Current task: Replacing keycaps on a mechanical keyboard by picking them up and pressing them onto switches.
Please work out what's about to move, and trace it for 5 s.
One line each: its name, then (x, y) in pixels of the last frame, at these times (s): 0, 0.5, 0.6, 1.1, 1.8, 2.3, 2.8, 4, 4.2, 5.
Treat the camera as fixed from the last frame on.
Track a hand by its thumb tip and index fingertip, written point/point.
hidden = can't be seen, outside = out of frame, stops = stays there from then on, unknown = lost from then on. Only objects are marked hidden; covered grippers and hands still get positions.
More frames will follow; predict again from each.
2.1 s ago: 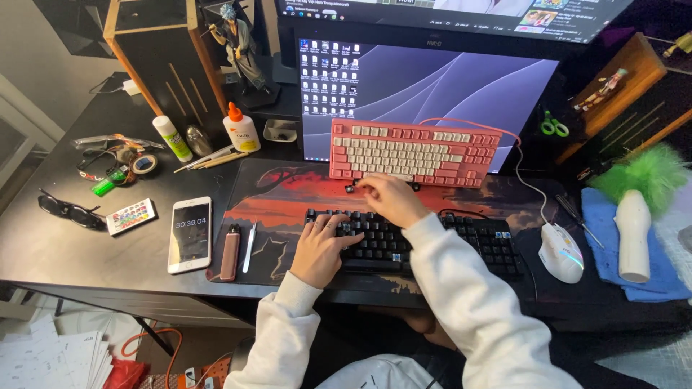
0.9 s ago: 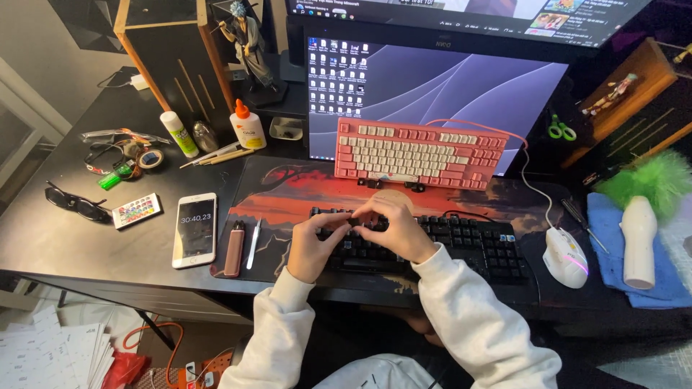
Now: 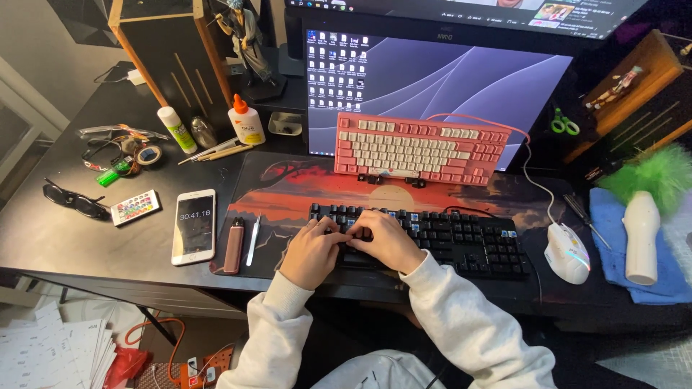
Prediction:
black keycap: hidden hidden hidden hidden hidden (381, 191) (392, 208) hidden hidden hidden
black keycap: (361, 177) (361, 177) (361, 177) (361, 177) (361, 177) (361, 177) (361, 177) (341, 191) (338, 193) (353, 223)
left hand: (335, 245)/(345, 241) (330, 247)/(344, 240) (331, 248)/(345, 240) (333, 249)/(346, 241) (330, 246)/(345, 240) (330, 246)/(346, 239) (330, 246)/(344, 244) (319, 234)/(327, 230) (322, 228)/(330, 220) (351, 225)/(356, 215)
right hand: (350, 242)/(349, 236) (366, 209)/(363, 205) (372, 195)/(369, 191) (372, 184)/(374, 183) (370, 182)/(374, 181) (382, 196)/(381, 193) (396, 217)/(392, 204) (349, 177)/(364, 181) (343, 189)/(349, 189) (357, 225)/(344, 207)

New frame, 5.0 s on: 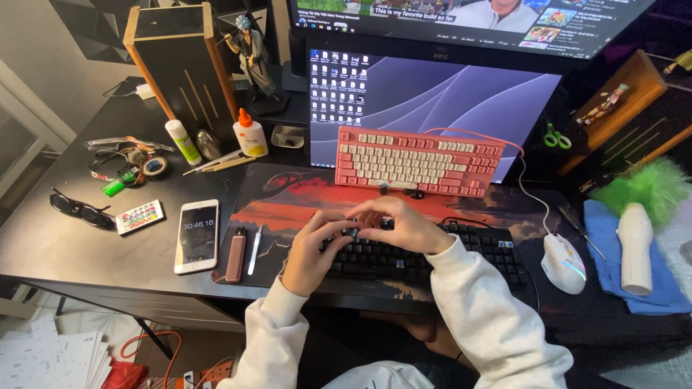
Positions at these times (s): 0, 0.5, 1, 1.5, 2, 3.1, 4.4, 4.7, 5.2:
black keycap: (384, 189) (384, 189) (384, 189) (384, 189) (384, 189) hidden (380, 225) (388, 235) (394, 245)
left hand: (351, 233)/(356, 223) (355, 231)/(372, 237) (341, 255)/(352, 252) (430, 334)/(436, 325) (444, 347)/(440, 349) (442, 361)/(440, 350) (372, 223)/(377, 201) (383, 231)/(389, 217) (394, 243)/(410, 242)
right hand: (357, 233)/(344, 215) (351, 248)/(348, 237) (361, 231)/(362, 222) (351, 230)/(356, 226) (352, 225)/(354, 226) (375, 193)/(385, 188) (387, 222)/(387, 210) (389, 240)/(391, 226) (388, 255)/(395, 240)

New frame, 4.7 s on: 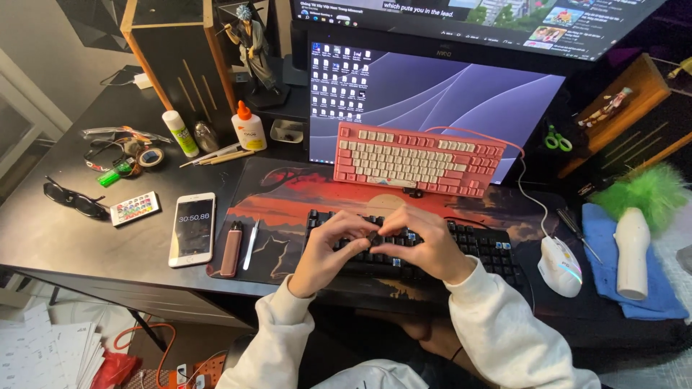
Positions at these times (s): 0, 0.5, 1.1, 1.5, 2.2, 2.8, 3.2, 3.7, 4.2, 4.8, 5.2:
black keycap: (375, 239) (380, 250) (404, 223) (418, 227) (414, 222) (410, 225) (409, 224) (409, 224) (409, 224) hidden hidden
black keycap: (417, 193) (417, 193) (417, 193) (417, 193) (417, 193) (417, 193) (418, 193) (413, 193) (407, 192) (395, 233) (392, 233)
left hand: (368, 236)/(375, 222) (379, 249)/(395, 248) (374, 239)/(391, 220) (355, 236)/(360, 219) (352, 275)/(357, 227) (352, 275)/(358, 229) (353, 274)/(358, 229) (352, 275)/(357, 231) (352, 275)/(357, 232) (387, 241)/(390, 222) (389, 241)/(390, 227)
right hand: (374, 245)/(376, 231) (371, 262)/(379, 246) (403, 231)/(402, 224) (421, 233)/(419, 226) (417, 226)/(416, 221) (415, 227)/(411, 223) (414, 204)/(418, 204) (410, 199)/(416, 197) (403, 196)/(411, 195) (398, 235)/(398, 219) (393, 242)/(393, 227)

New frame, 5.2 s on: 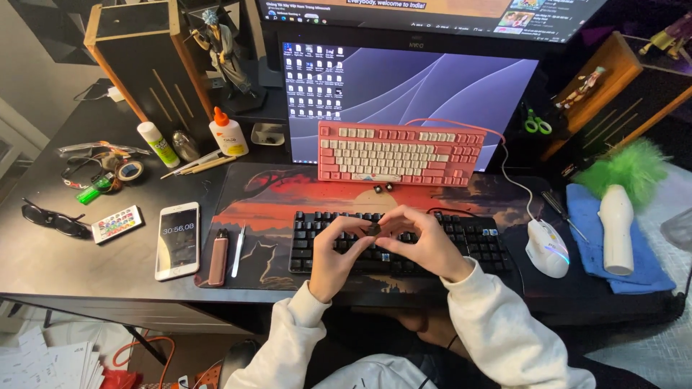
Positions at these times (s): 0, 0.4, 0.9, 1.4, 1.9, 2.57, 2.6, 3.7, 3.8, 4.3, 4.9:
black keycap: (373, 229) (370, 230) (440, 199) (491, 225) (489, 226) (488, 225) (488, 225) (497, 226) stops
left hand: (374, 236)/(374, 222) (372, 238)/(366, 227) (343, 224)/(339, 221) (305, 206)/(304, 205) (307, 207)/(306, 207) (307, 209)/(307, 209) (307, 209)/(307, 209) (307, 210)/(306, 209) (306, 209)/(304, 208) (308, 212)/(306, 210) (308, 211)/(311, 206)
right hand: (378, 237)/(378, 222) (373, 239)/(373, 223) (442, 208)/(442, 195) (495, 229)/(491, 221) (490, 230)/(487, 223) (489, 233)/(489, 227) (490, 233)/(489, 228) (500, 234)/(496, 229) stops

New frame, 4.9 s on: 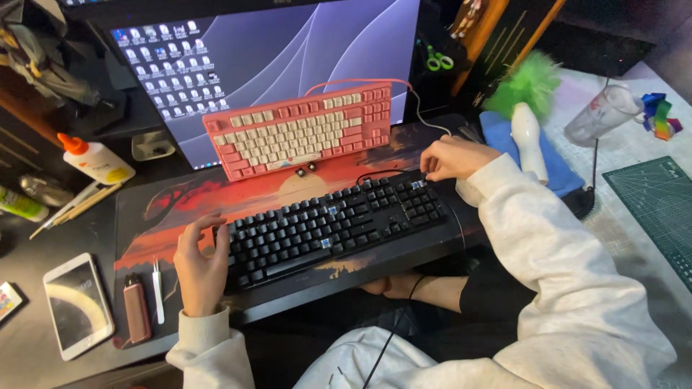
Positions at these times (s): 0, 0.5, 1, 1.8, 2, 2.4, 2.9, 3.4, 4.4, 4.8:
black keycap: (311, 166) (311, 166) (311, 166) (298, 192) (295, 200) (286, 216) (289, 229) (292, 237) (331, 206) (333, 209)
left hand: (220, 227)/(222, 221) (225, 228)/(227, 219) (223, 229)/(229, 219) (220, 230)/(226, 220) (221, 230)/(226, 219) (279, 235)/(276, 211) (289, 238)/(280, 222) (290, 237)/(281, 243) (259, 229)/(255, 230) (258, 230)/(255, 230)
right hand: (427, 182)/(425, 176) (425, 184)/(424, 178) (426, 183)/(423, 177) (319, 175)/(312, 169) (311, 166)/(313, 166) (292, 223)/(276, 191) (294, 243)/(287, 223) (285, 247)/(290, 233) (333, 213)/(326, 205) (335, 212)/(333, 211)

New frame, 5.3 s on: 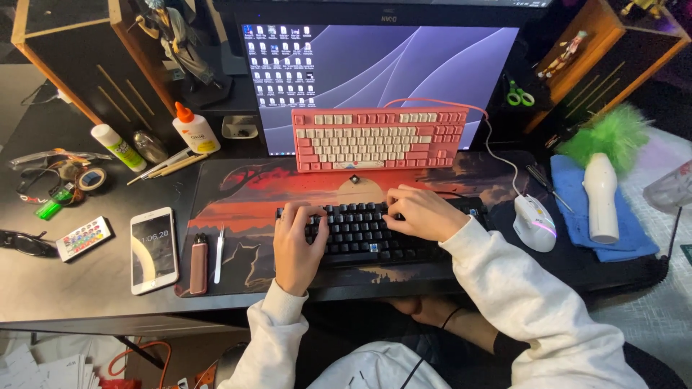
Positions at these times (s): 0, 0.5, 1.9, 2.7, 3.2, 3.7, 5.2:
black keycap: (355, 178) hidden (453, 207) (477, 207) (473, 209) stops
left hand: (321, 218)/(322, 218) (322, 220)/(325, 220) (339, 225)/(349, 215) (254, 212)/(267, 200) (248, 242)/(261, 227) (298, 236)/(274, 208) (306, 173)/(320, 149)
right hand: (382, 216)/(403, 225) (358, 181)/(348, 181) (454, 214)/(452, 207) (481, 206)/(475, 204) (477, 211)/(475, 209) (475, 214)/(470, 205) (448, 164)/(448, 137)

